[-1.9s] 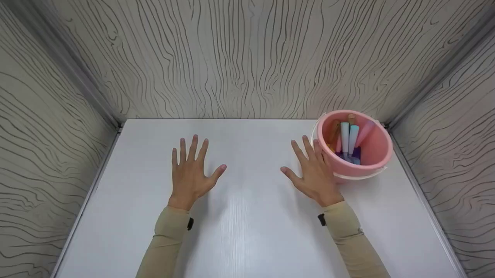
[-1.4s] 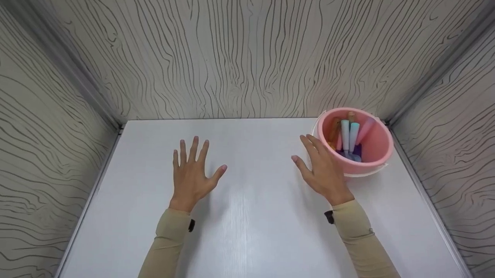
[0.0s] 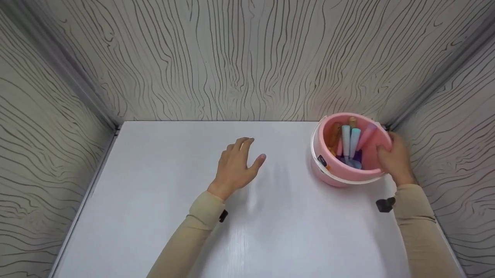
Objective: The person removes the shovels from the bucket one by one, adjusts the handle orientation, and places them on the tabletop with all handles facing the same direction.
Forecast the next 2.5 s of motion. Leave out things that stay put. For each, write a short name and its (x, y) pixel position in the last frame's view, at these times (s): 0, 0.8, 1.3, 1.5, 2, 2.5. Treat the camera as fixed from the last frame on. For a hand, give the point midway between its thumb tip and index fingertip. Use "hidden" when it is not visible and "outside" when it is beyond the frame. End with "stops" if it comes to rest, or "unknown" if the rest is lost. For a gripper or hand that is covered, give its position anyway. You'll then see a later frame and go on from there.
left hand: (265, 154) (314, 145) (341, 148) (349, 149) (355, 150) (350, 149)

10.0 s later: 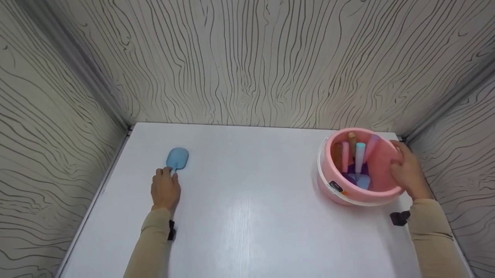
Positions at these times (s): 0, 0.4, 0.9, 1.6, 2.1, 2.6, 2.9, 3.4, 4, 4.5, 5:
left hand: (179, 178) (179, 178) (179, 169) (246, 133) (315, 136) (355, 151) (366, 160) (368, 169) (359, 172) (352, 171) (354, 171)
right hand: (397, 157) (397, 157) (397, 156) (401, 163) (402, 170) stops

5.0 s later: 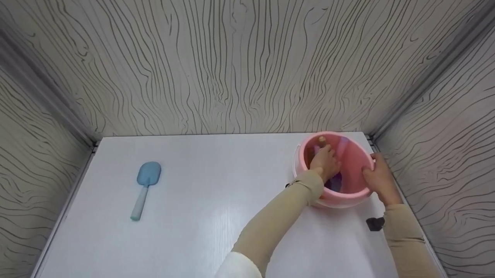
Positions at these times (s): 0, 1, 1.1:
blue shovel with pointed blade: (332, 173) (328, 157) hidden

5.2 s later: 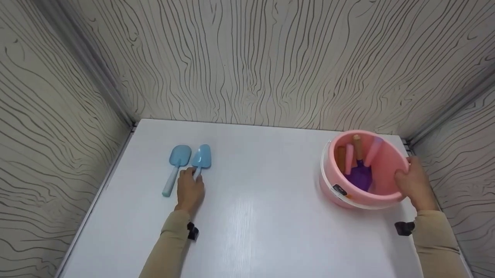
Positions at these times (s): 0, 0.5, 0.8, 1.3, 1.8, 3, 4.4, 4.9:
left hand: (205, 179) (206, 181) (206, 181) (206, 182) (206, 175) (312, 150) (377, 167) (374, 174)

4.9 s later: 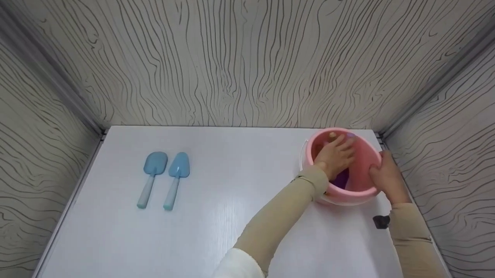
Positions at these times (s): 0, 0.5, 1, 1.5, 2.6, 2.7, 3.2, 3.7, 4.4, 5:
purple shovel with pink handle: (345, 158) (340, 160) (339, 166) (336, 166) (329, 151) (329, 151) (328, 147) (281, 136) (240, 145) (221, 159)
left hand: (351, 170) (346, 166) (341, 161) (337, 168) (336, 161) (335, 162) (328, 157) (282, 148) (244, 157) (228, 169)

